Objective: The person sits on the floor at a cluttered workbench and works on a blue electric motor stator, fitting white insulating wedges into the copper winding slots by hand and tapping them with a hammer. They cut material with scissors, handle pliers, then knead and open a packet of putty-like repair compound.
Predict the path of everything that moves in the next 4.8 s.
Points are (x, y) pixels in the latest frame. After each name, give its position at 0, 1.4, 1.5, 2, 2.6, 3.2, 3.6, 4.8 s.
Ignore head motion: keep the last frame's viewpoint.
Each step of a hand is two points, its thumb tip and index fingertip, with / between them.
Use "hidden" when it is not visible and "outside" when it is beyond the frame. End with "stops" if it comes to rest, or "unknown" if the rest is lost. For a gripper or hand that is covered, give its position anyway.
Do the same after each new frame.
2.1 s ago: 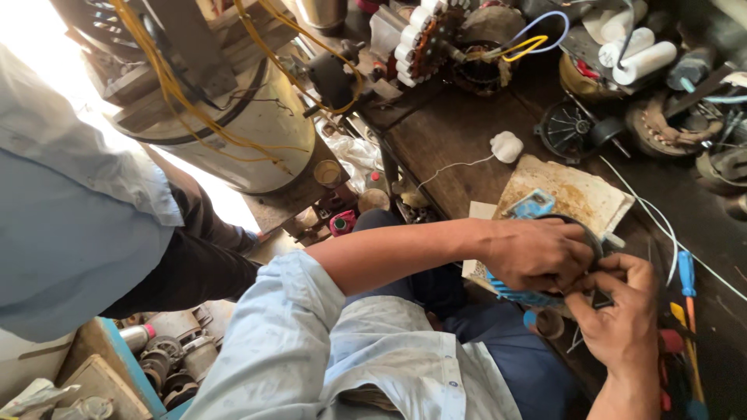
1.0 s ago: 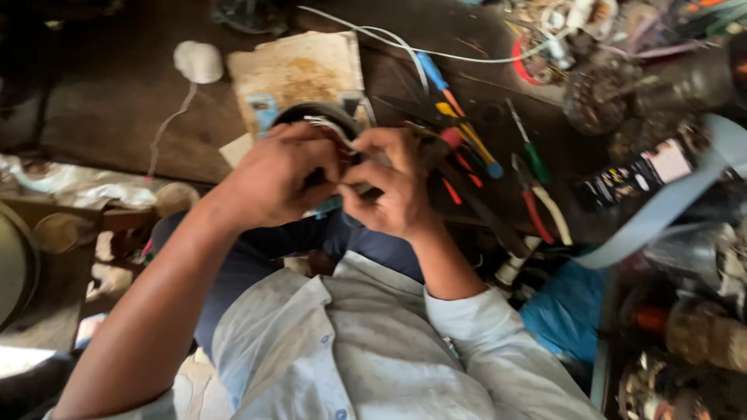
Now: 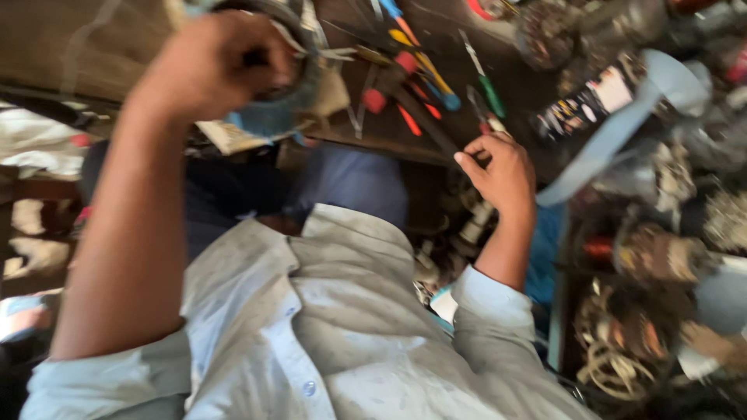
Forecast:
blue electric motor stator: (271, 70) (270, 71) (268, 70) (259, 71) (270, 76) (259, 68) (250, 69) (248, 70)
large metal scissors: (376, 47) (424, 65) (436, 81) (455, 143) (317, 226) (286, 192) (285, 192) (285, 184)
left hand: (276, 81)/(281, 69) (294, 94)/(294, 75) (292, 97)/(292, 78) (271, 104)/(275, 87) (255, 89)/(259, 83) (249, 115)/(263, 94) (248, 125)/(260, 109) (252, 121)/(258, 106)
right hand: (458, 155)/(471, 151) (458, 102)/(467, 78) (457, 115)/(462, 98) (467, 178)/(464, 178) (390, 248)/(356, 293) (350, 224)/(319, 275) (346, 226)/(318, 281) (334, 221)/(318, 271)

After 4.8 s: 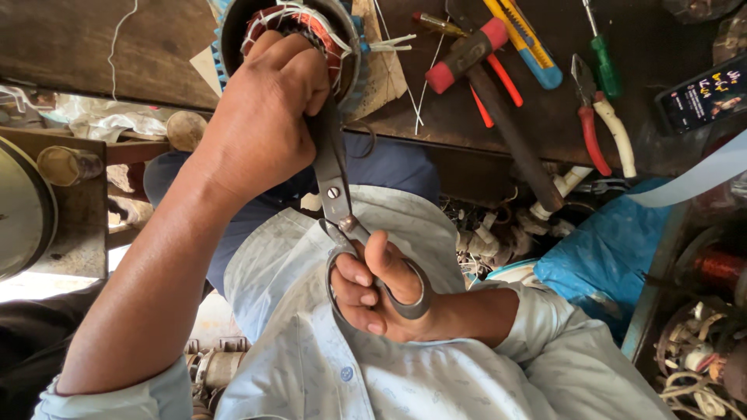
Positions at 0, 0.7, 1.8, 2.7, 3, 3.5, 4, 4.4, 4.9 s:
blue electric motor stator: (292, 56) (291, 54) (291, 54) (284, 41) (297, 25) outside (582, 73) (514, 98) (491, 110)
large metal scissors: (334, 194) (357, 177) (515, 27) hidden hidden hidden hidden hidden hidden
stained cardboard sheets: (376, 70) (376, 70) (376, 70) outside outside (244, 33) (221, 40) (217, 34) (208, 72)
left hand: (299, 114)/(303, 102) (253, 130)/(262, 124) (257, 228)/(238, 200) (321, 101)/(344, 103) (309, 90)/(339, 104) (297, 92)/(327, 117) (241, 113)/(231, 128) (226, 112)/(232, 114) (199, 129)/(210, 116)
right hand: (388, 234)/(368, 283) (424, 238)/(389, 263) (401, 70)/(406, 17) (319, 129)/(259, 22) (330, 90)/outside outside outside (627, 108)/(643, 9) (578, 132)/(609, 25)

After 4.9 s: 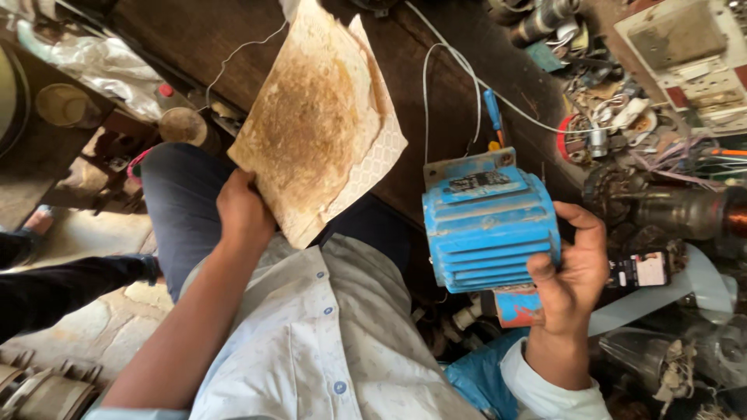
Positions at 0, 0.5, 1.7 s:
blue electric motor stator: (490, 228) (436, 235) (409, 108)
stained cardboard sheets: (315, 123) (347, 128) (344, 152)
left hand: (250, 148)/(264, 142) (264, 145)/(273, 128) (316, 117)/(321, 149)
right hand: (539, 261)/(561, 208) (470, 262)/(494, 206) (410, 95)/(446, 52)

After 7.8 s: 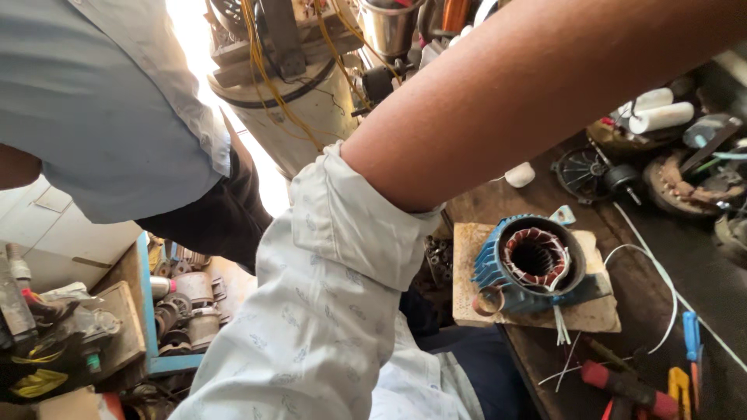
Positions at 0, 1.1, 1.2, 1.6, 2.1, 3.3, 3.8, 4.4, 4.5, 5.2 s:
white and blue compound packet: hidden hidden outside (484, 266) (469, 279) (439, 310) (440, 320) (445, 331) (452, 330) (477, 337)

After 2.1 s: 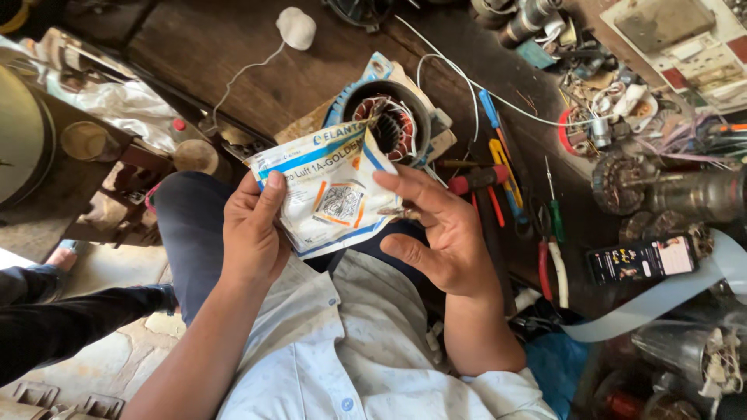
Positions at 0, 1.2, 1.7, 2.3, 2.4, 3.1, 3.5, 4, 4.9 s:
white and blue compound packet: (329, 189) (324, 239) (341, 255) (346, 254) (351, 249) (371, 233) (363, 253) stops
left hand: (275, 176)/(293, 163) (280, 217)/(268, 186) (349, 255)/(338, 208) (346, 230)/(351, 213) (348, 227)/(352, 209) (362, 217)/(361, 198) (359, 235)/(360, 219) (355, 230)/(357, 215) (358, 211)/(358, 201)
right hand: (389, 248)/(385, 176) (372, 221)/(371, 219) (347, 234)/(347, 228) (365, 225)/(364, 226) (367, 224)/(372, 218) (386, 203)/(389, 193) (384, 223)/(392, 216) (395, 229)/(381, 219) (379, 216)/(384, 209)

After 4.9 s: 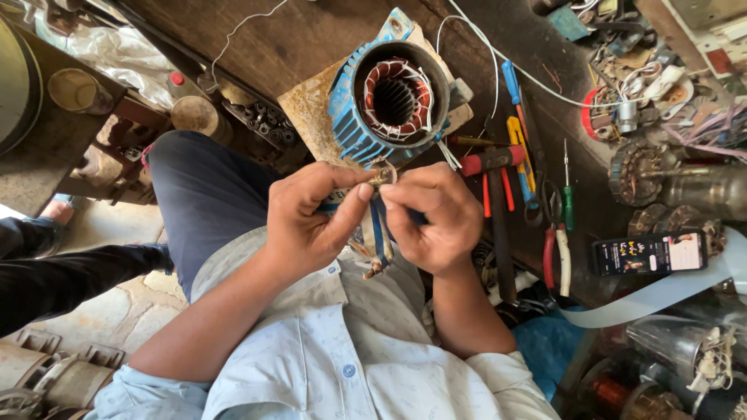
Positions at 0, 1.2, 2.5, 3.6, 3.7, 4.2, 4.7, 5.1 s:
white and blue compound packet: (373, 228) (366, 240) (348, 214) (372, 222) (374, 221) (382, 212) (384, 218) (395, 225)
left hand: (367, 188)/(367, 177) (391, 215)/(384, 197) (343, 185)/(334, 175) (360, 216)/(346, 203) (362, 224)/(344, 212) (377, 226)/(343, 227) (385, 245)/(372, 232) (368, 246)/(361, 231)
right hand: (389, 194)/(395, 187) (445, 201)/(478, 165) (599, 6)/(603, 8) (401, 216)/(401, 212) (409, 216)/(408, 213) (366, 259)/(385, 241) (394, 244)/(400, 220) (601, 172)/(598, 161)

